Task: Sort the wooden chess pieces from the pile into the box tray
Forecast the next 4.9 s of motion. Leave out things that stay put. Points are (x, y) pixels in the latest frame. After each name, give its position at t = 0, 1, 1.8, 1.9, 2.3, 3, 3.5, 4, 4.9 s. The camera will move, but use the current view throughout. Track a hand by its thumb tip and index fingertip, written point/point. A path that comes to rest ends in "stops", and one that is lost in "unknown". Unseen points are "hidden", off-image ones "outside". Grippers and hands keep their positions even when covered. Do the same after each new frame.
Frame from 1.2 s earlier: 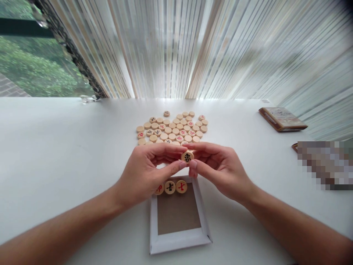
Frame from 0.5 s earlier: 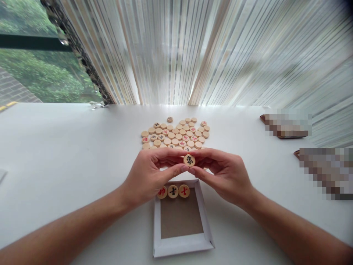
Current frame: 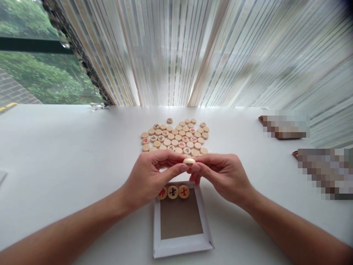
wooden chess piece with black elephant character: (189, 162) (193, 174) (194, 176) (193, 176) (194, 176) (193, 171) (194, 181) (197, 180) (196, 191)
left hand: (189, 168)/(192, 162) (194, 182)/(202, 175) (193, 180)/(199, 171) (194, 181)/(199, 171) (195, 183)/(199, 170) (186, 170)/(190, 172) (189, 180)/(195, 183) (191, 184)/(199, 187) (170, 156)/(178, 157)
right hand: (189, 168)/(185, 168) (187, 180)/(196, 180) (189, 182)/(196, 179) (191, 180)/(197, 180) (191, 179)/(196, 180) (193, 177)/(186, 170) (198, 184)/(197, 184) (199, 188)/(191, 177) (200, 197)/(200, 193)

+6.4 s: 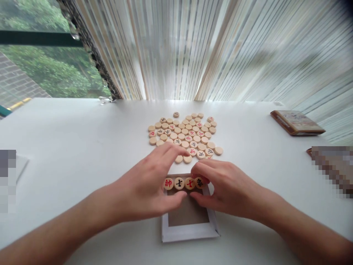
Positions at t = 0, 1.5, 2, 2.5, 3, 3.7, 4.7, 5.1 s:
left hand: (181, 189)/(192, 158) (176, 183)/(188, 167) (167, 185)/(183, 163) (165, 186)/(182, 165) (164, 183)/(182, 163) (172, 183)/(186, 164) stops
right hand: (198, 190)/(199, 185) (195, 183)/(198, 184) stops

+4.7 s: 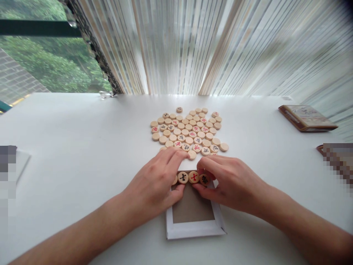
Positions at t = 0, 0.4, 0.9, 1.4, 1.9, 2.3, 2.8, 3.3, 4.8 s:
wooden chess piece with black character: hidden hidden hidden hidden hidden (191, 154) (191, 154) (191, 153) (191, 164)
left hand: (178, 180)/(191, 160) (178, 181)/(191, 161) (178, 181)/(191, 162) (178, 182)/(191, 161) (177, 174)/(180, 152) (161, 147)/(162, 144) (165, 151)/(168, 151) (163, 145)/(168, 146) (169, 145)/(170, 146)
right hand: (199, 179)/(204, 179) (199, 180)/(205, 181) (208, 182)/(211, 182) (208, 180)/(211, 182) (212, 167)/(222, 172) (217, 139)/(215, 142) (199, 156)/(193, 153) (194, 154)/(192, 156) (203, 148)/(200, 147)

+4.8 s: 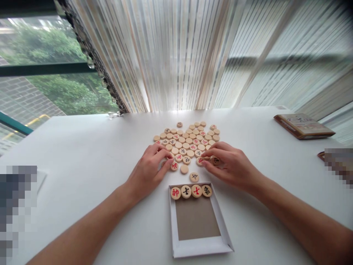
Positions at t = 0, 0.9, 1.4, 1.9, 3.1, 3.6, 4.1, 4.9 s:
wooden chess piece with red character: (174, 166) (175, 174) stops
left hand: (172, 159)/(173, 160) (166, 157)/(174, 156) (168, 161)/(169, 159) (166, 154)/(170, 152) (152, 151)/(155, 150) (161, 155)/(161, 151) (157, 150)/(159, 147) (154, 151)/(156, 145)
right hand: (204, 160)/(202, 160) (209, 158)/(200, 158) (208, 160)/(206, 161) (211, 155)/(209, 157) (216, 152)/(216, 154) (221, 148)/(218, 149) (225, 149)/(224, 152) (223, 150)/(222, 153)

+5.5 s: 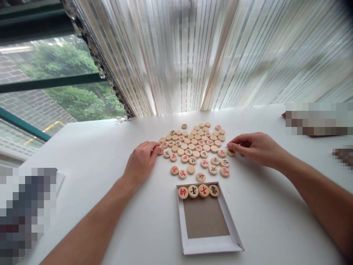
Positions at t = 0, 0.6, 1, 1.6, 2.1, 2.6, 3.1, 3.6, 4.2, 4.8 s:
left hand: (158, 147)/(161, 147) (158, 143)/(160, 143) (169, 136)/(166, 137) (171, 135)/(169, 135) (171, 136)/(173, 135) (165, 135)/(166, 132) (165, 140)/(164, 140) (165, 137)/(164, 137) (161, 133)/(166, 133) (176, 137)/(177, 136)
right hand: (227, 145)/(229, 149) (220, 137)/(221, 143) (180, 130)/(181, 133) (179, 132)/(179, 131) (186, 130)/(182, 131) (186, 135)/(186, 134) (187, 133)/(186, 132) (189, 135)/(187, 135) (194, 127)/(194, 128) (192, 139)/(191, 139)

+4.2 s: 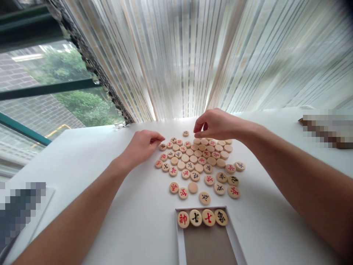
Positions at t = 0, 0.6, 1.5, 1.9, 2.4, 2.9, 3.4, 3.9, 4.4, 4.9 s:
wooden chess piece with bold black character: hidden hidden hidden hidden hidden hidden (177, 139) (213, 189) (217, 225) (217, 225)
left hand: (160, 142)/(165, 142) (177, 147)/(178, 146) (176, 148)/(179, 148) (174, 144)/(176, 144) (170, 143)/(171, 144) (175, 147)/(176, 146) (180, 140)/(179, 138) (218, 194)/(219, 188) (223, 232)/(226, 216) (229, 234)/(233, 215)
right hand: (196, 135)/(197, 136) (195, 149)/(194, 149) (198, 147)/(197, 148) (200, 141)/(201, 142) (197, 143)/(198, 140) (197, 140)/(197, 139) (192, 133)/(195, 134) (212, 185)/(202, 183) (219, 233)/(221, 225) (217, 243)/(221, 224)

